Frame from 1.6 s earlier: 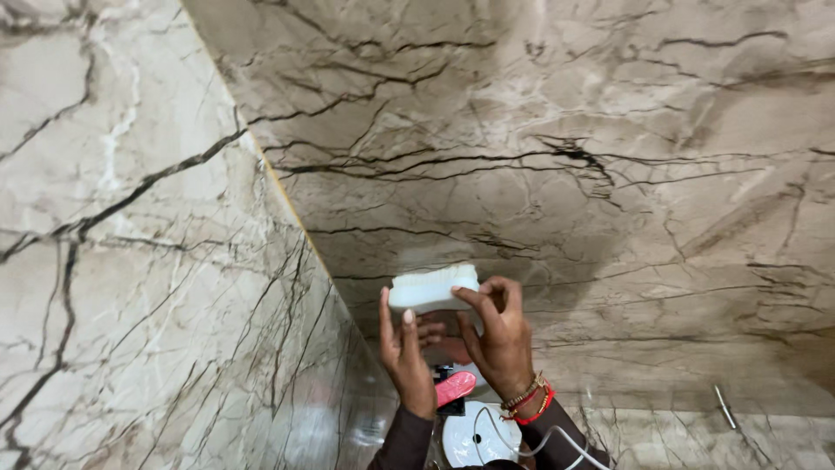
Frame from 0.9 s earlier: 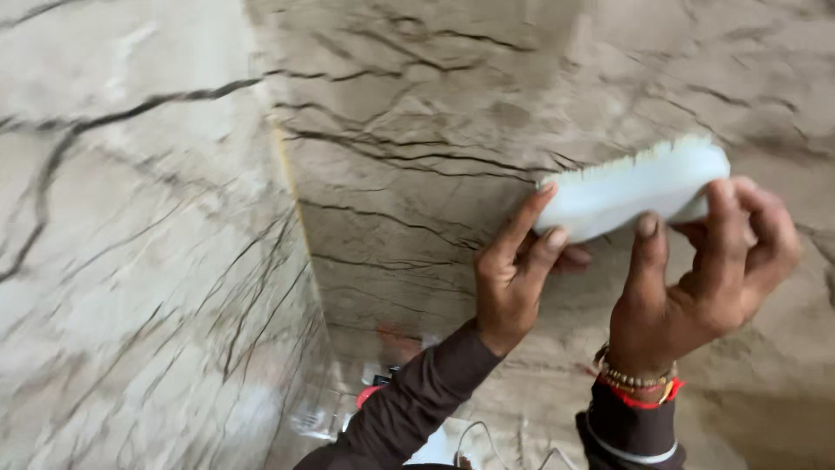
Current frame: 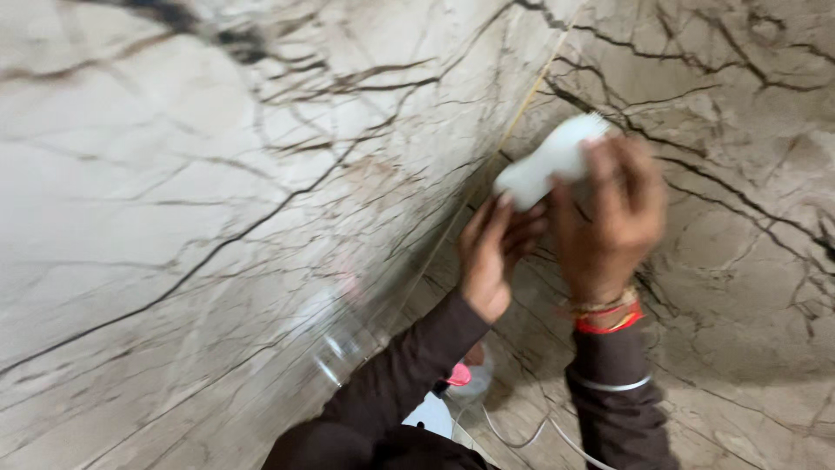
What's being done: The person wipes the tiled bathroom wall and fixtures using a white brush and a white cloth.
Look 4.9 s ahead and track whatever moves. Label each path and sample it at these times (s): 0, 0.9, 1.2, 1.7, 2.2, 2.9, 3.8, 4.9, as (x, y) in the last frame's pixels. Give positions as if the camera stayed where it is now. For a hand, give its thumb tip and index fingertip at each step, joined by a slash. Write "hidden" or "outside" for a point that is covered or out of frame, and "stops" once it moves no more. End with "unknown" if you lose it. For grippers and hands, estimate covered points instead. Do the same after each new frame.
white scrub brush: (553, 162) (457, 231) (538, 140) (551, 209) (533, 283) (740, 252) outside outside
left hand: (504, 200)/(517, 188) (443, 262)/(451, 254) (496, 192)/(503, 184) (516, 250)/(517, 243) (501, 297)/(517, 307) (648, 275)/(653, 279) (816, 349)/(793, 335) outside
right hand: (561, 177)/(592, 146) (458, 243)/(466, 216) (549, 151)/(579, 112) (564, 223)/(584, 187) (539, 300)/(553, 277) (744, 277)/(786, 253) outside outside

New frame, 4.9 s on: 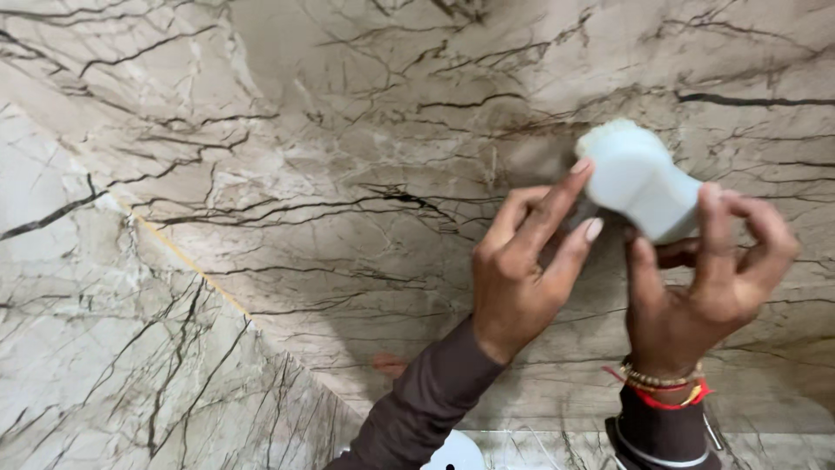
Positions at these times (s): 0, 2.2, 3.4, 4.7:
white scrub brush: (642, 181) hidden (657, 257) (718, 177)
left hand: (584, 230)/(570, 177) (485, 352)/(495, 342) (552, 326)/(581, 312) (490, 342)/(511, 337)

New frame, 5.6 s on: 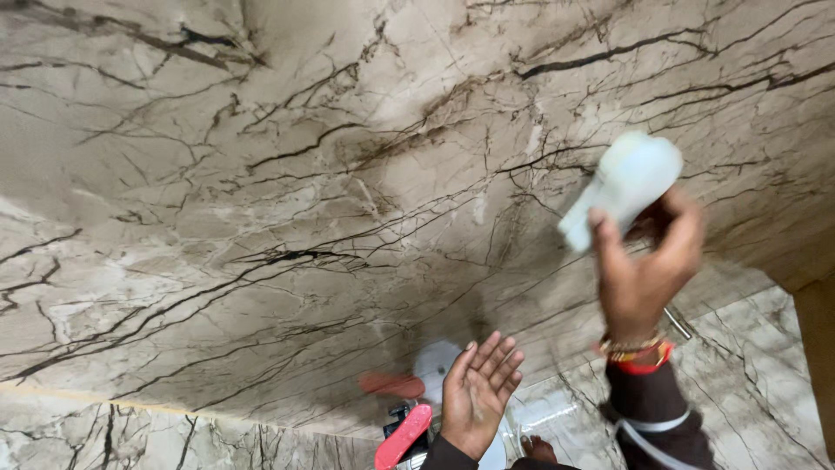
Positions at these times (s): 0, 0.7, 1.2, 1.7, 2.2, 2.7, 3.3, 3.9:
white scrub brush: (622, 187) (522, 270) (481, 304) (600, 243) (605, 244) (578, 279) (689, 200) (781, 59)
left hand: (470, 347)/(498, 337) (451, 354)/(476, 344) (447, 349)/(470, 344) (493, 340)/(515, 333) (528, 327)/(549, 319) (525, 328)/(545, 320) (542, 320)/(561, 311) (535, 328)/(553, 316)
right hand: (592, 217)/(644, 202) (505, 293)/(543, 267) (471, 328)/(507, 298) (585, 262)/(624, 242) (593, 264)/(638, 241) (569, 296)/(601, 274) (670, 220)/(717, 202) (748, 107)/(811, 78)

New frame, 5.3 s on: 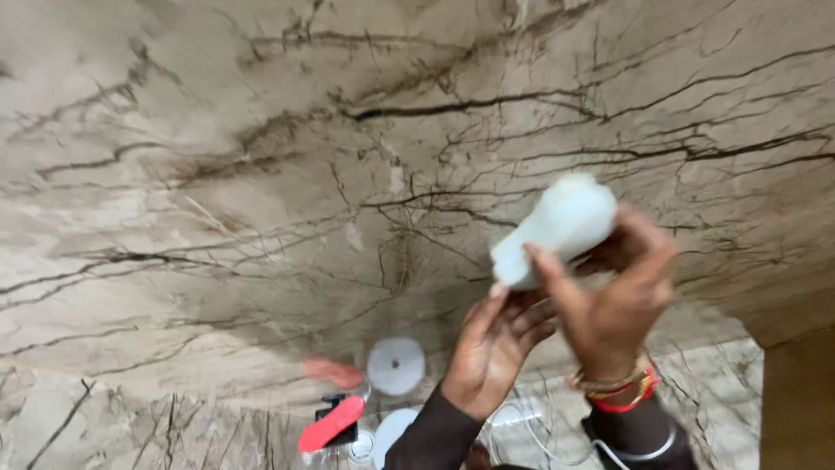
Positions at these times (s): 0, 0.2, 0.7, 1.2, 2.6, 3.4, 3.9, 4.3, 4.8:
white scrub brush: (555, 230) (487, 308) (437, 335) (504, 314) (328, 298) (631, 186) (588, 230) (564, 283) (643, 54)
left hand: (494, 294)/(532, 280) (448, 339)/(479, 337) (426, 353)/(424, 337) (527, 323)/(463, 321) (368, 306)/(315, 322) (620, 224)/(610, 191) (579, 263)/(569, 241) (558, 309)/(560, 283) (633, 120)/(631, 81)
right hand: (534, 247)/(620, 218) (476, 322)/(533, 294) (483, 398)/(495, 345) (592, 376)/(593, 333) (605, 333)/(601, 300) (684, 334)/(695, 304) (706, 345)/(713, 317) (687, 359)/(687, 335) (696, 350)/(701, 327)

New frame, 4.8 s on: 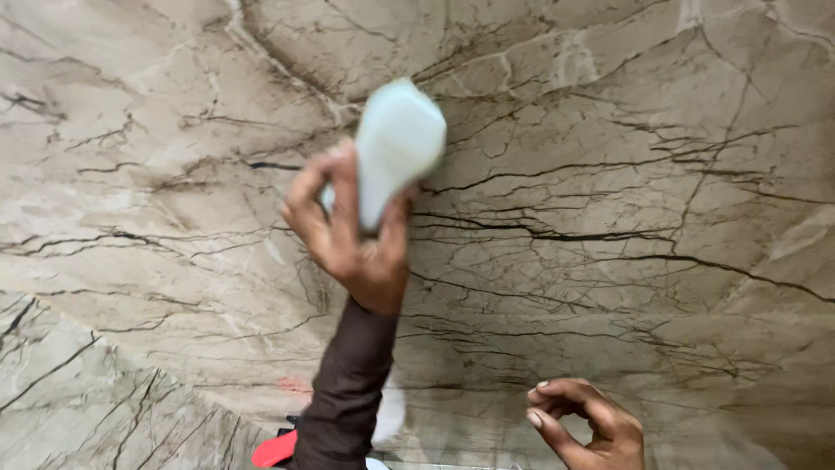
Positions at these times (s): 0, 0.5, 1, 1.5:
white scrub brush: (391, 150) (509, 351) (575, 141) (574, 301)
left hand: (413, 193)/(357, 165) (503, 371)/(511, 342) (571, 191)/(551, 144) (575, 318)/(572, 292)
right hand: (535, 412)/(543, 390) (543, 407)/(549, 386) (589, 404)/(598, 382) (609, 400)/(623, 376)

